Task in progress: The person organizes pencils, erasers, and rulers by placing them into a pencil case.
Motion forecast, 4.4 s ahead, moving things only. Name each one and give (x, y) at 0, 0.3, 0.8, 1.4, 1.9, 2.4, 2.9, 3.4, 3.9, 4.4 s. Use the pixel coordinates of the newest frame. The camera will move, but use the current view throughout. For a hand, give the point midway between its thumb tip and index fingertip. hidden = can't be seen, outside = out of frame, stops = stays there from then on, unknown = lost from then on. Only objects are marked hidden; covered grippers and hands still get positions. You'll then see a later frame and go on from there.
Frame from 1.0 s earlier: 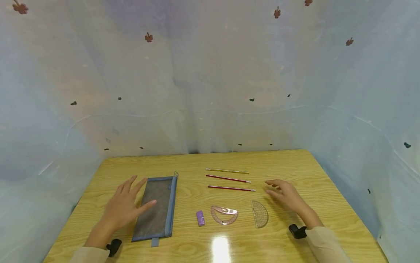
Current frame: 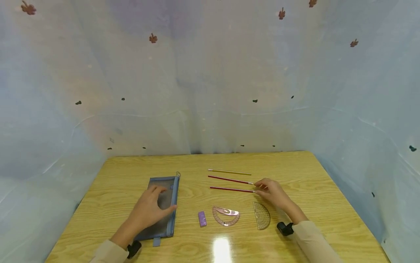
right hand: (253, 189) (251, 190) (249, 191) (247, 192) stops

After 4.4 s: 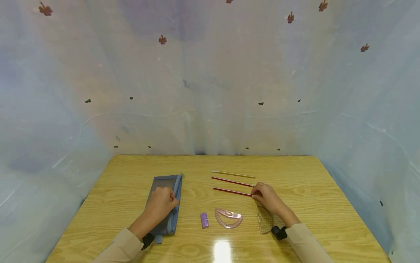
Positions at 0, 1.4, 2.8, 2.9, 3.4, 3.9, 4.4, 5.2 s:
red pencil: (236, 192) (228, 192) (215, 191) (215, 191) (210, 190) (206, 190) (199, 190) (191, 188)
right hand: (249, 197) (241, 195) (228, 194) (227, 194) (223, 193) (219, 193) (211, 192) (202, 191)

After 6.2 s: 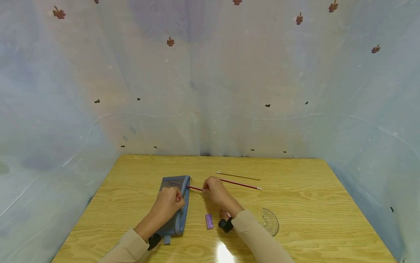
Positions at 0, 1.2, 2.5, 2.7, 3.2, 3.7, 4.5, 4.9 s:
red pencil: (189, 187) (187, 187) (183, 191) (183, 191) (181, 193) (179, 195) hidden hidden
right hand: (200, 192) (196, 193) (191, 200) (190, 201) (188, 204) (184, 206) (182, 209) (181, 211)

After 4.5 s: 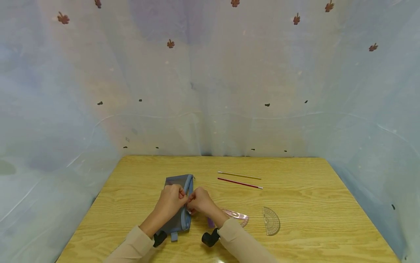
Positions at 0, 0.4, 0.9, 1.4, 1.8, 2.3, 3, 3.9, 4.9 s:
right hand: (184, 208) (183, 210) (182, 210) (182, 206) (185, 204) (187, 202) (195, 197) (208, 192) (224, 188)

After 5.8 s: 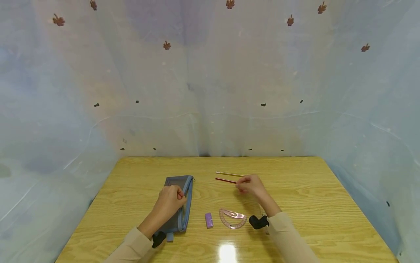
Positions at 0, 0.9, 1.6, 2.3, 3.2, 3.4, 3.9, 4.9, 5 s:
right hand: (234, 186) (245, 183) (253, 183) (255, 185) (253, 185) (253, 185) stops

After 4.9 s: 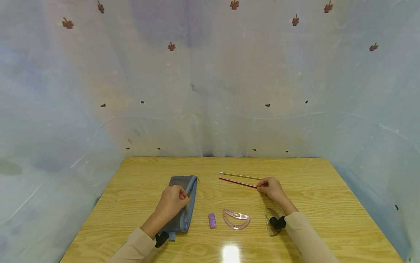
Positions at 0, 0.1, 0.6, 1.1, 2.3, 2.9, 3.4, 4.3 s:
red pencil: (241, 183) (241, 183) (241, 184) (241, 183) (238, 183) (233, 184) (228, 186) (221, 186)
right hand: (255, 189) (256, 189) (256, 189) (256, 189) (253, 189) (247, 189) (243, 190) (235, 190)

